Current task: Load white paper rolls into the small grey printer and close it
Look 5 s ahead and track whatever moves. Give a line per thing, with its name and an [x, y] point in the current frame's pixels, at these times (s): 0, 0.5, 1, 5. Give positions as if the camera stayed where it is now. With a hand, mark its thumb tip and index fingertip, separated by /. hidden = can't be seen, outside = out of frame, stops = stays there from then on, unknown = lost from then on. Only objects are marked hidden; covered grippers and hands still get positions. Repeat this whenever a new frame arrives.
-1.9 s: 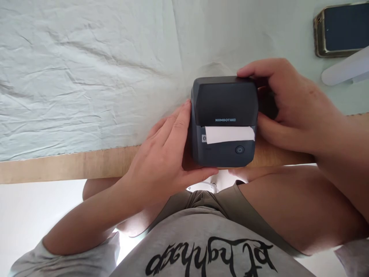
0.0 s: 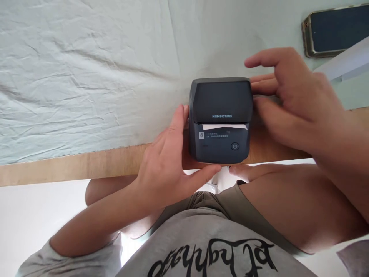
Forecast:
small grey label printer: [221, 121] [221, 118] [219, 123] [204, 102]
white paper roll with narrow core: hidden [223, 122] [221, 110] hidden
white paper roll with wide black core: [345, 65] hidden hidden [221, 148]
left hand: [219, 166]/[191, 94] [200, 143]/[200, 99] [200, 143]/[198, 102] unknown
right hand: [259, 98]/[240, 66] [249, 91]/[240, 60] [220, 84]/[226, 88] unknown

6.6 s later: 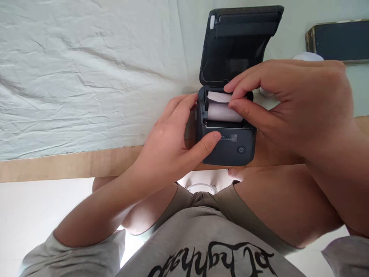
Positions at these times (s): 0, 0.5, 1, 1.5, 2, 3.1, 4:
white paper roll with wide black core: [225, 109] [222, 120] [228, 124] hidden hidden hidden hidden
left hand: [213, 134]/[208, 99] [213, 127]/[204, 94] [212, 135]/[209, 88] [210, 135]/[211, 95] [211, 140]/[217, 115] [227, 174]/[207, 109] [218, 170]/[207, 113]
right hand: [236, 95]/[235, 99] [236, 134]/[234, 137] [250, 98]/[249, 68] [268, 95]/[270, 109] [240, 109]/[268, 131] [253, 109]/[267, 126] [249, 121]/[253, 124]

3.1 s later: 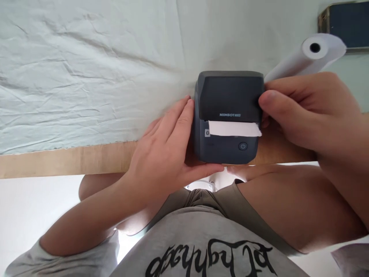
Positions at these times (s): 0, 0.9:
left hand: [226, 173]/[204, 102] [216, 168]/[204, 106]
right hand: [258, 99]/[270, 121] [252, 114]/[254, 119]

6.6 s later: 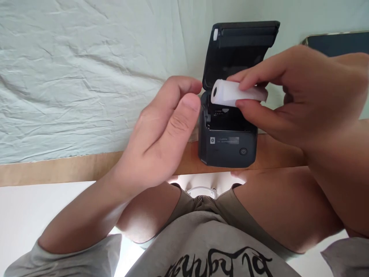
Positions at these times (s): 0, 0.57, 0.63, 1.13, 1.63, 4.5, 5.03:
white paper roll with narrow core: [238, 93] [225, 113] [225, 115] [279, 95] stops
left hand: [204, 94]/[208, 96] [211, 108]/[205, 124] [211, 110]/[205, 123] [217, 130]/[208, 114] [214, 134]/[208, 117] [224, 168]/[205, 112] [217, 156]/[213, 98]
right hand: [229, 95]/[229, 91] [229, 107]/[229, 110] [231, 112]/[233, 116] [252, 109]/[248, 110] unknown

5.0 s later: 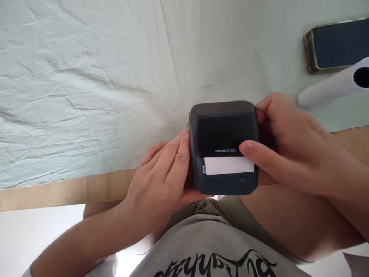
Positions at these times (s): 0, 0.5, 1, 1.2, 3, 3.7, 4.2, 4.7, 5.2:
small grey label printer: [224, 148] [226, 139] [229, 139] [228, 135] [226, 133] [227, 134] [226, 138] [227, 138] [225, 143]
white paper roll with wide black core: [337, 85] [337, 85] [337, 85] [337, 85] [337, 85] [292, 107] [246, 130] [234, 111] [227, 131]
left hand: [213, 180]/[204, 120] [210, 170]/[203, 122] [218, 178]/[197, 118] [218, 175]/[195, 117] [221, 188]/[201, 120] [217, 181]/[201, 120] [224, 188]/[200, 121] [223, 187]/[198, 121] [221, 188]/[212, 126]
right hand: [236, 144]/[259, 133] [241, 137]/[258, 123] [242, 144]/[269, 118] [271, 102]/[305, 95] unknown

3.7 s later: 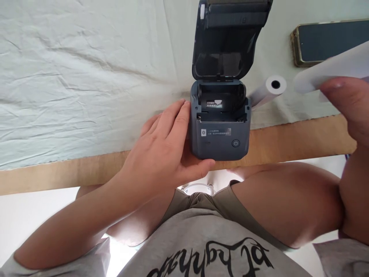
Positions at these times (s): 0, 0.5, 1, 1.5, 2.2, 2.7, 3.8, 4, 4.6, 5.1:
white paper roll with wide black core: [277, 83] [237, 95] [228, 88] [221, 106] [221, 117] hidden hidden hidden hidden hidden
left hand: [211, 161]/[196, 103] [218, 165]/[196, 103] [216, 164]/[194, 104] [215, 163]/[207, 106] [208, 158]/[213, 132] [205, 158]/[214, 114] [214, 160]/[203, 99] [215, 165]/[199, 103] [215, 163]/[199, 106] [206, 146]/[197, 106]

